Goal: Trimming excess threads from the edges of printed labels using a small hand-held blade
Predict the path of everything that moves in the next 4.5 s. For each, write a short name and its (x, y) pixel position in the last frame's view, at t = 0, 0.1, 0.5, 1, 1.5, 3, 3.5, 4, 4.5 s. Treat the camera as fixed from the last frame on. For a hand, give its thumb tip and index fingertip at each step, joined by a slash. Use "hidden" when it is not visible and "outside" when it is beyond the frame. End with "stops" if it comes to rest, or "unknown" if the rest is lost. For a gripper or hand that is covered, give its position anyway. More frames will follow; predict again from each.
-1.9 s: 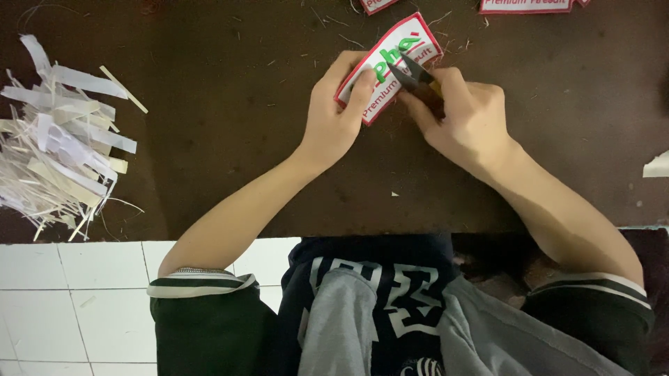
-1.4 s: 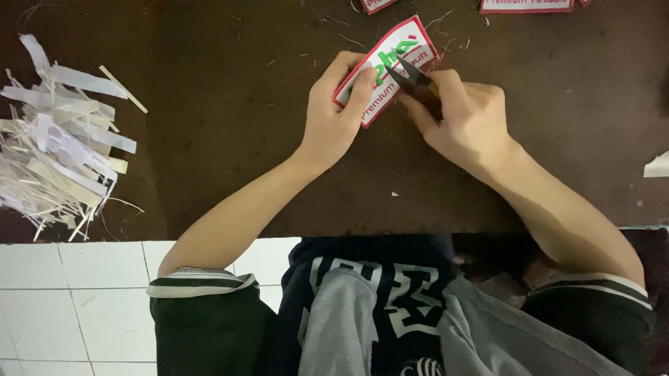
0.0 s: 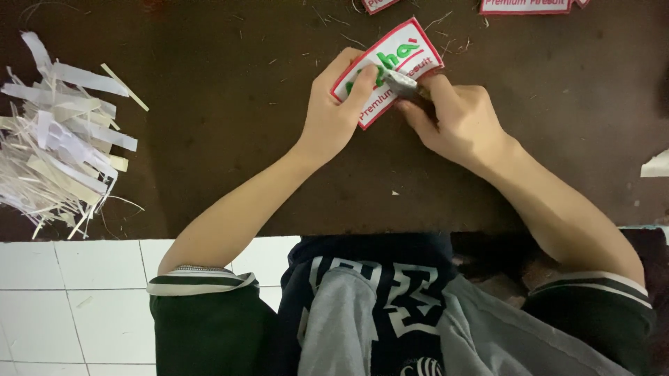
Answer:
red-bordered Alpha label: (386, 71) (386, 71) (388, 75) (389, 76) (389, 77) (378, 79) stops
right hand: (406, 103)/(429, 97) (403, 103)/(422, 84) (403, 102)/(437, 107) (406, 101)/(428, 97) (409, 100)/(433, 102) (408, 96)/(431, 84) (410, 102)/(426, 89) (411, 98)/(440, 100) (405, 97)/(438, 97)

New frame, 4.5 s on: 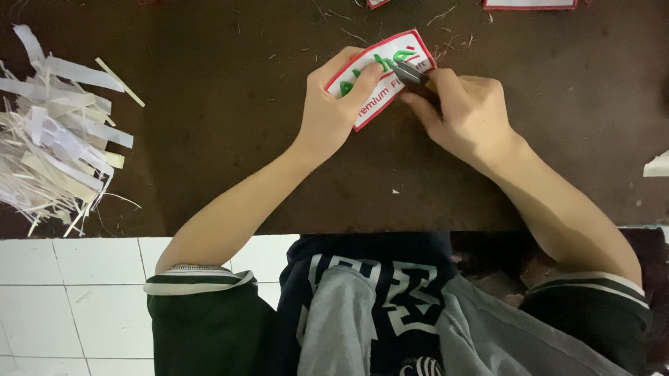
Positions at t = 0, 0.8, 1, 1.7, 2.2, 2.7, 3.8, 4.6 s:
red-bordered Alpha label: (379, 77) (380, 76) (380, 77) (404, 89) (406, 76) (408, 66) (395, 43) (394, 39)
small metal thread snips: (417, 79) (416, 78) (416, 77) (516, 36) (486, 39) (495, 29) (443, 68) (418, 84)
left hand: (379, 66)/(382, 73) (379, 67)/(385, 72) (379, 67)/(384, 75) (391, 75)/(393, 96) (396, 84)/(393, 88) (376, 68)/(393, 89) (371, 62)/(385, 64) (374, 71)/(381, 62)
right hand: (407, 94)/(440, 95) (409, 93)/(438, 95) (407, 97)/(438, 94) (498, 19)/(479, 48) (445, 61)/(444, 71) (449, 50)/(455, 70) (434, 80)/(449, 54) (401, 96)/(429, 78)

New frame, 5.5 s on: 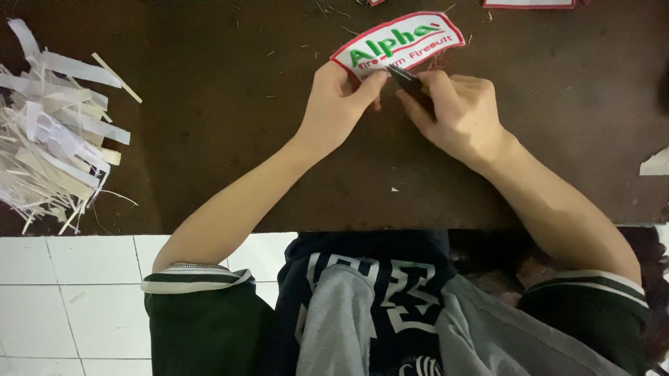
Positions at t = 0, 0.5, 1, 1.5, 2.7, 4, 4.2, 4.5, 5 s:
red-bordered Alpha label: (397, 45) (398, 39) (404, 34) (399, 27) (398, 25) outside outside outside outside
small metal thread snips: (412, 84) (412, 80) (416, 77) (418, 78) (423, 64) hidden hidden outside outside
left hand: (385, 74)/(386, 84) (383, 70)/(385, 76) (389, 71)/(391, 65) (383, 63)/(388, 64) (382, 63)/(383, 62) (372, 61)/(382, 78) (380, 68)/(388, 77) outside outside
right hand: (404, 90)/(423, 84) (407, 93)/(428, 85) (408, 88)/(432, 89) (411, 86)/(434, 80) (413, 82)/(436, 67) outside outside outside outside

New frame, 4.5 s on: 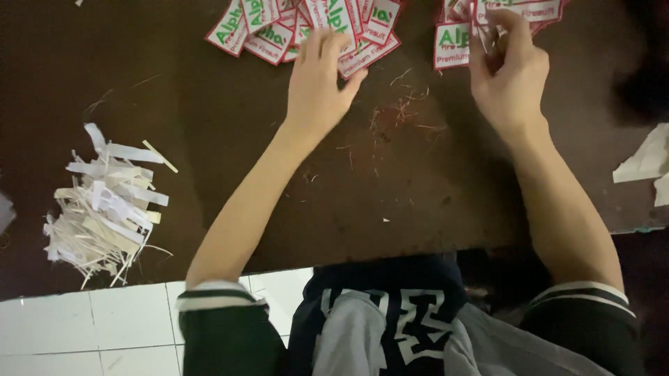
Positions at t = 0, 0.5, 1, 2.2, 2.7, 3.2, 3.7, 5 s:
small metal thread snips: (485, 33) (486, 47) (419, 89) (411, 101) (404, 106) (421, 104) (432, 99) (395, 107)
red-bordered Alpha label: (332, 20) (350, 7) (386, 135) (350, 116) (353, 120) (366, 106) (378, 99) (372, 90)
left hand: (363, 71)/(348, 46) (319, 33)/(324, 33) (378, 132)/(365, 91) (349, 119)/(362, 106) (353, 123)/(365, 109) (363, 127)/(368, 129) (341, 112)/(343, 128) (336, 110)/(354, 107)
right hand: (475, 38)/(489, 24) (467, 44)/(461, 39) (385, 119)/(403, 124) (408, 111)/(416, 90) (402, 115)/(408, 100) (404, 108)/(411, 111) (416, 94)/(430, 115) (397, 114)/(403, 100)

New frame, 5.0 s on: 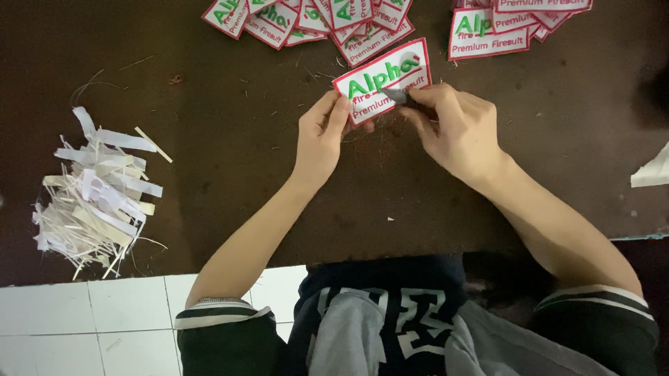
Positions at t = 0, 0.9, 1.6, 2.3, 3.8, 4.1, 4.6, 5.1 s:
small metal thread snips: (407, 99) (395, 116) (431, 100) (403, 105) (396, 112) (395, 114) (396, 110) (399, 110)
red-bordered Alpha label: (383, 80) (389, 91) (400, 109) (400, 99) (406, 99) (406, 101) (406, 105) (410, 108)
left hand: (343, 101)/(361, 98) (348, 101)/(363, 108) (367, 120)/(381, 110) (362, 108)/(364, 105) (370, 120)/(373, 101) (364, 116)/(371, 103) (366, 117)/(375, 106) (369, 120)/(379, 112)
right hand: (408, 106)/(415, 92) (402, 124)/(407, 111) (415, 103)/(436, 83) (400, 109)/(420, 98) (403, 120)/(408, 104) stops

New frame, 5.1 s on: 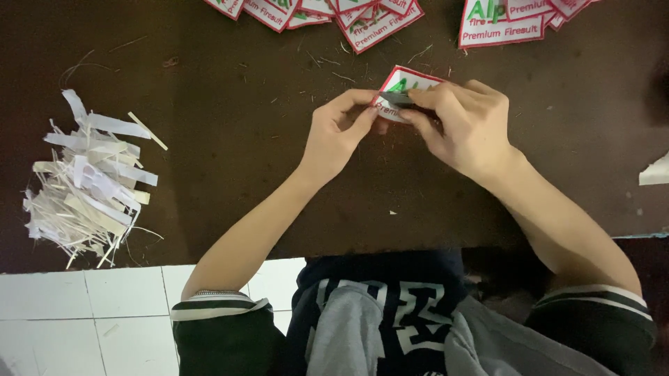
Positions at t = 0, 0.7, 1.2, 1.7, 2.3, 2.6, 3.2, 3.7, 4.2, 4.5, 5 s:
small metal thread snips: (406, 100) (400, 103) (401, 102) (404, 97) (403, 101) (403, 101) (404, 101) (404, 99) (422, 91) (453, 95) (483, 63)
red-bordered Alpha label: (417, 98) (413, 102) (415, 109) (409, 81) (410, 72) (409, 71) (411, 72) (411, 72) (408, 72) (413, 93) (422, 101)
left hand: (374, 110)/(385, 103) (367, 108)/(381, 100) (374, 116)/(386, 107) (368, 103)/(373, 94) (366, 98)/(376, 99) (364, 98)/(375, 98) (367, 98)/(375, 99) (368, 101)/(374, 104) (364, 97)/(370, 103) (364, 100)/(375, 96) (380, 117)/(391, 98)
right hand: (408, 111)/(417, 96) (404, 113)/(411, 93) (410, 108)/(409, 99) (408, 106)/(417, 87) (406, 112)/(415, 92) (405, 112)/(416, 98) (406, 111)/(413, 98) (407, 111)/(419, 92) (414, 105)/(434, 113) (439, 88)/(441, 69) (448, 76)/(453, 96)

